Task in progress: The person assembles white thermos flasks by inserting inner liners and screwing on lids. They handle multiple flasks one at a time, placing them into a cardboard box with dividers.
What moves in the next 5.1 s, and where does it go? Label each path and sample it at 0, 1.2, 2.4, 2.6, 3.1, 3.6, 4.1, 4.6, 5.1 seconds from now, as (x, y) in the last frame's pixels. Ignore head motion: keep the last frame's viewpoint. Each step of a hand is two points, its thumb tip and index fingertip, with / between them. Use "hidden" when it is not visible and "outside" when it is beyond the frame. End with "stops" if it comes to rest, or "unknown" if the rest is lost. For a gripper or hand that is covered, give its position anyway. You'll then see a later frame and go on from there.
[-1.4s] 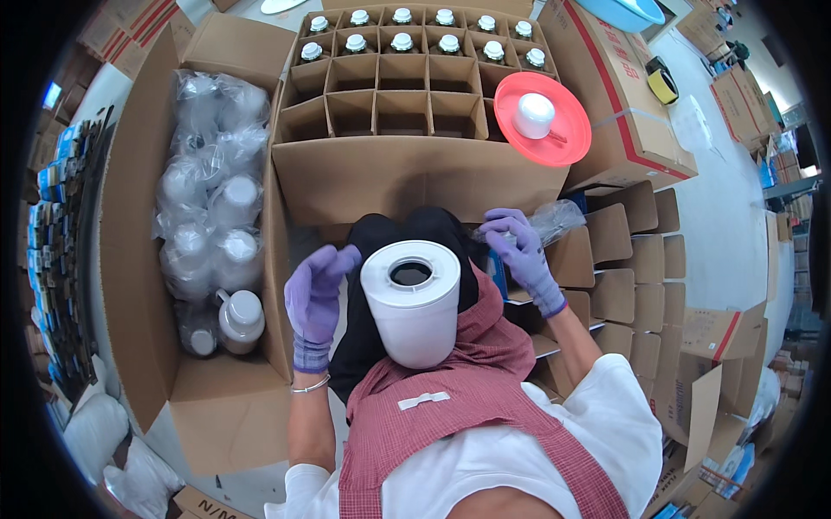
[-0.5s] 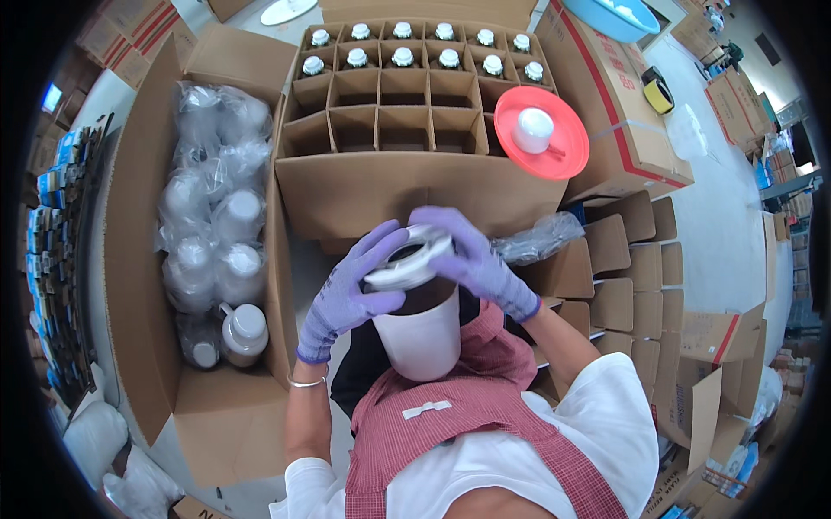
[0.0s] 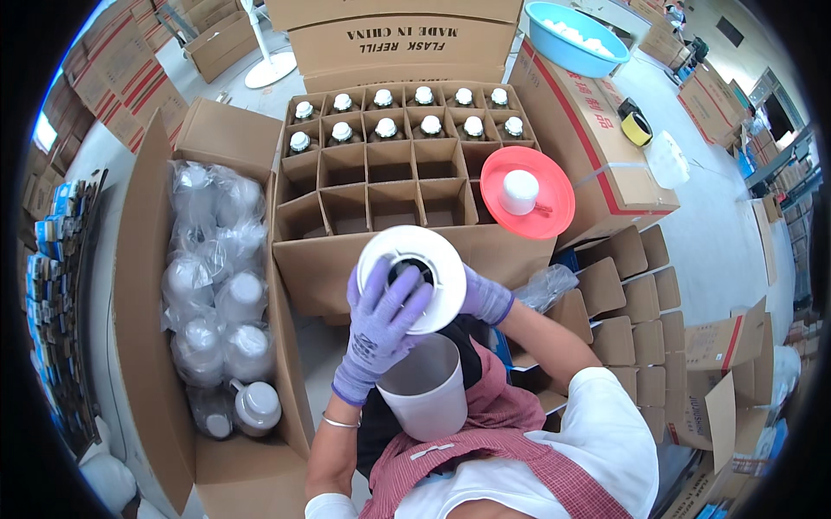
white thermos flask shell with handle: (423, 387) (423, 387) (368, 413) (372, 390) (387, 394) (386, 349) (364, 329) (419, 391) (424, 402)
white flask base cap with black plug: (412, 278) (431, 196) (431, 196) (431, 196) (431, 196) (431, 196) (431, 196) (431, 196) (366, 252)
silver glass flask liner: (514, 128) (476, 126) (404, 386) (404, 370) (427, 397) (427, 319) (397, 311) (422, 366) (419, 383)
left hand: (422, 323)/(424, 287) (403, 262)/(382, 229) (401, 434)/(378, 375) (403, 407)/(377, 367) (399, 388)/(388, 357) (379, 358)/(372, 336) (368, 329)/(370, 314) (420, 365)/(400, 351) (350, 263)/(367, 241)
right hand: (415, 286)/(397, 255) (527, 124)/(527, 103) (422, 445)/(372, 390) (401, 434)/(370, 360) (414, 454)/(414, 390) (413, 364)/(426, 280) (368, 350)/(363, 278) (449, 307)/(442, 290) (396, 266)/(376, 231)

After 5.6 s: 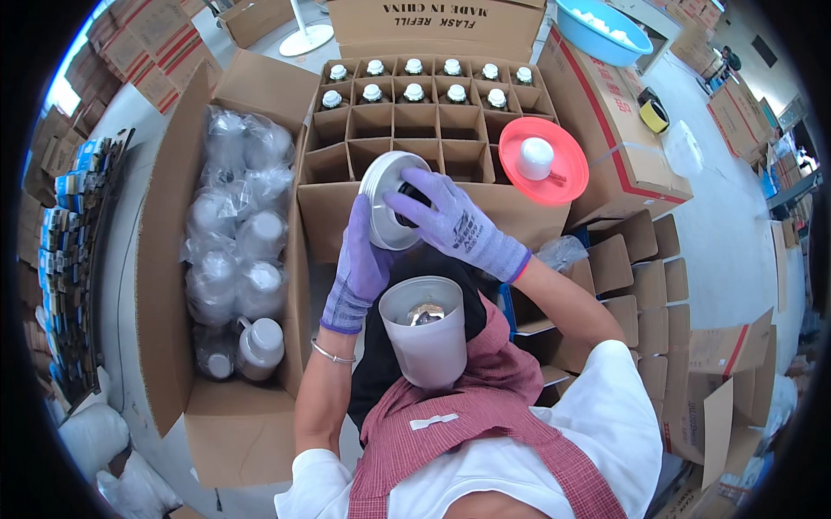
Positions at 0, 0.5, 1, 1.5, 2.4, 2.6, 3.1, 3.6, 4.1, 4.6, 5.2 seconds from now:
white thermos flask shell with handle: (425, 333) (425, 333) (428, 346) (472, 361) (458, 350) (457, 345) (461, 318) (457, 369) (480, 314) (469, 310) (456, 337)
white flask base cap with black plug: (396, 200) (414, 269) (421, 316) (519, 337) (502, 328) (501, 322) (506, 294) (503, 291) (499, 288) (504, 286) (444, 308)
left hand: (357, 199)/(391, 183) (406, 317)/(424, 269) (421, 359)/(430, 308) (432, 340)/(441, 342) (407, 326)/(420, 316) (407, 322)/(420, 313) (412, 317)/(419, 302) (409, 323)/(419, 324) (405, 298)/(411, 279) (401, 283)/(410, 272) (393, 282)/(407, 264)
right hand: (408, 223)/(399, 177) (439, 235)/(432, 253) (414, 300)/(397, 285) (519, 334)/(508, 318) (489, 347)/(482, 279) (489, 350)/(476, 280) (503, 295)/(490, 244) (456, 410)/(434, 384) (485, 248)/(469, 226) (493, 269)/(474, 237) (480, 282)/(465, 281)

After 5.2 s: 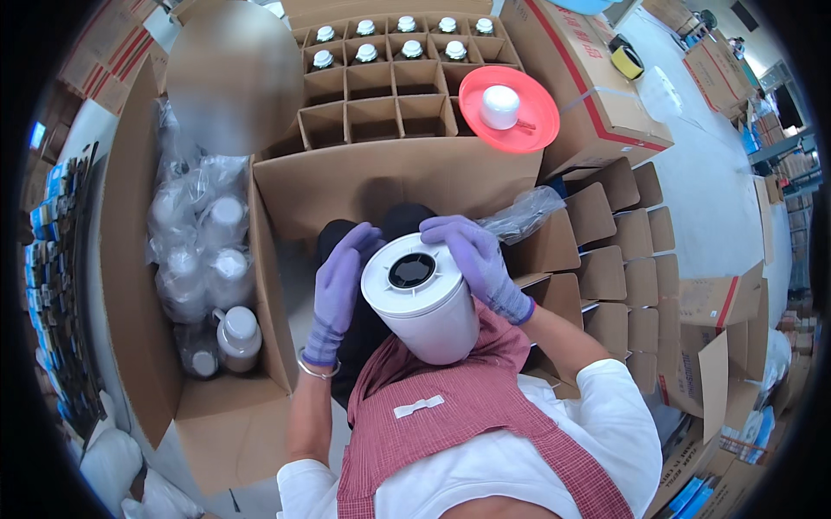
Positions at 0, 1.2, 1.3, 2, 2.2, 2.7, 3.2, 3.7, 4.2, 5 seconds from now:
white thermos flask shell with handle: (423, 304) (392, 322) (394, 320) (394, 322) (393, 314) (396, 322) (431, 344) (406, 364) (422, 320) (423, 269)
white flask base cap with black plug: (412, 272) (380, 299) (380, 298) (384, 301) (387, 291) (395, 290) (481, 337) (441, 356) (469, 299) (487, 245)
left hand: (354, 250)/(368, 229) (376, 303)/(389, 287) (375, 303)/(381, 289) (378, 295)/(364, 291) (363, 245)/(356, 254) (375, 302)/(358, 264) (392, 310)/(387, 297) (366, 309)/(386, 311) (364, 271)/(388, 285) (372, 259)/(383, 238)
right hand: (447, 239)/(431, 241) (386, 244)/(365, 235) (387, 257)/(367, 248) (396, 268)/(373, 259) (404, 259)/(381, 253) (394, 298)/(363, 261) (462, 345)/(443, 303) (450, 411)/(411, 384) (484, 373)/(449, 298) (476, 218)/(449, 194)

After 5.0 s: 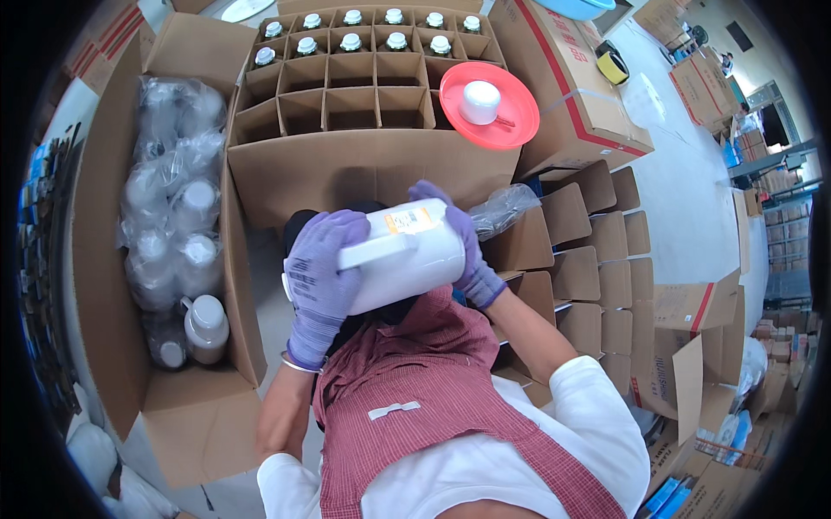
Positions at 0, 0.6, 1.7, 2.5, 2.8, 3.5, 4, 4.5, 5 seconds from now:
white thermos flask shell with handle: (392, 257) (379, 251) (308, 129) (307, 133) (366, 248) (365, 283) (365, 283) (365, 283) (371, 291)
white flask base cap with black plug: (458, 237) (436, 230) hidden hidden hidden (353, 234) stops
white cup lid: (480, 103) (480, 103) (453, 87) (384, 203) (387, 325) (387, 350) stops
clear plastic bag: (153, 269) (153, 269) (153, 269) (153, 269) (153, 269) (144, 185) (271, 145) (326, 178) (387, 261)
left hand: (340, 247)/(353, 226) (314, 224)/(328, 212) (285, 166)/(308, 147) (290, 191)/(304, 163) (338, 288)/(335, 270) (132, 185)/(142, 186) (268, 156)/(261, 133) (281, 229)/(289, 228) (311, 307)/(304, 282)
right hand: (448, 210)/(422, 186) (430, 214)/(410, 183) (452, 109)/(456, 62) (385, 222)/(407, 178) (421, 193)/(406, 170) (288, 209)/(276, 169) (288, 103)/(285, 110) (389, 180)/(397, 162) (418, 354)/(414, 316)

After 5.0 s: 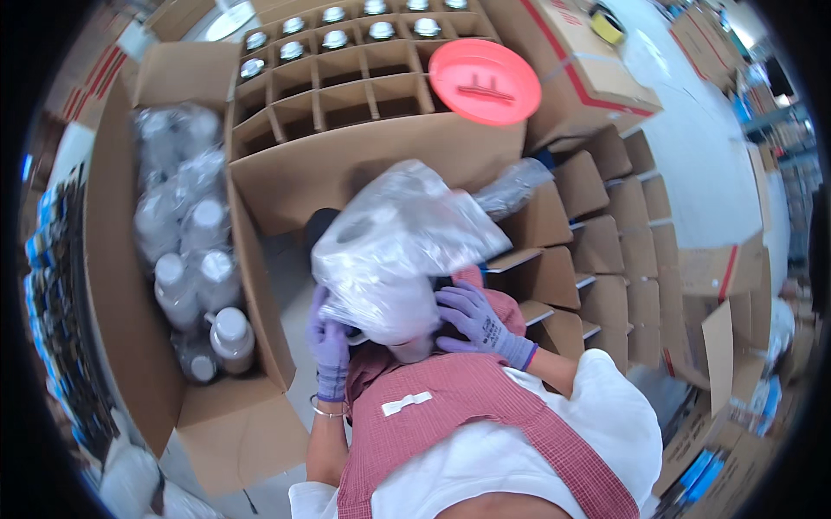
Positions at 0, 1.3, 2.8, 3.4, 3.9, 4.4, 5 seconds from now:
white thermos flask shell with handle: (387, 285) (493, 239) (500, 232) stops
white cup lid: (410, 348) (494, 235) (504, 231) stops
clear plastic bag: (400, 253) (490, 227) (495, 222) stops
white thermos flask shell with handle: (231, 341) (228, 338) (385, 291) (388, 288) (386, 283) (384, 297) (384, 297)
white flask base cap with black plug: hidden hidden (367, 252) (366, 247) (368, 240) (345, 243) (340, 182)
white cup lid: (230, 324) (228, 322) (461, 72) (460, 65) stops
left hand: (329, 307)/(320, 283) (252, 323)/(224, 297) (326, 253)/(344, 227) (308, 269)/(324, 249) (308, 251)/(328, 231) (345, 273)/(332, 216) (361, 237)/(352, 197)
right hand: (441, 344)/(433, 306) (508, 227)/(521, 203) (437, 112)/(442, 92) (412, 251)/(400, 236) (398, 241)/(392, 233) (367, 240)/(350, 203) (359, 169)/(331, 145)

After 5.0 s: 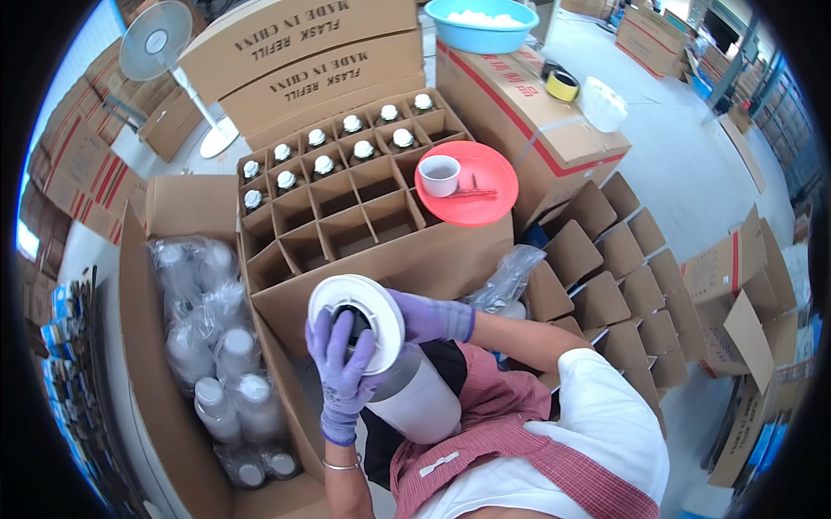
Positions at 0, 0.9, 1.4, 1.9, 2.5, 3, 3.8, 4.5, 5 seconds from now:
white thermos flask shell with handle: (413, 396) (402, 383) (405, 399) (405, 399) (370, 434) (367, 402) (348, 344) (399, 395) (400, 399)
white flask base cap with black plug: (356, 323) (368, 218) (368, 218) (368, 218) (368, 218) (368, 218) (368, 218) (368, 218) (316, 296)
silver glass flask liner: (403, 140) (398, 143) (344, 255) (356, 375) (371, 408) (394, 344) (362, 316) (378, 358) (390, 384)
left hand: (384, 362)/(369, 333) (388, 349)/(387, 323) (306, 285)/(330, 258) (351, 383)/(324, 346) (383, 431)/(363, 405) (375, 401)/(354, 380) (373, 354)/(364, 338) (392, 368)/(381, 369) (305, 307)/(321, 280)
right hand: (369, 308)/(341, 290) (396, 144)/(393, 130) (395, 254)/(386, 218) (451, 378)/(438, 341) (391, 450)/(328, 397) (386, 386)/(359, 324) (337, 350)/(314, 295) (414, 298)/(396, 278) (344, 299)/(319, 269)

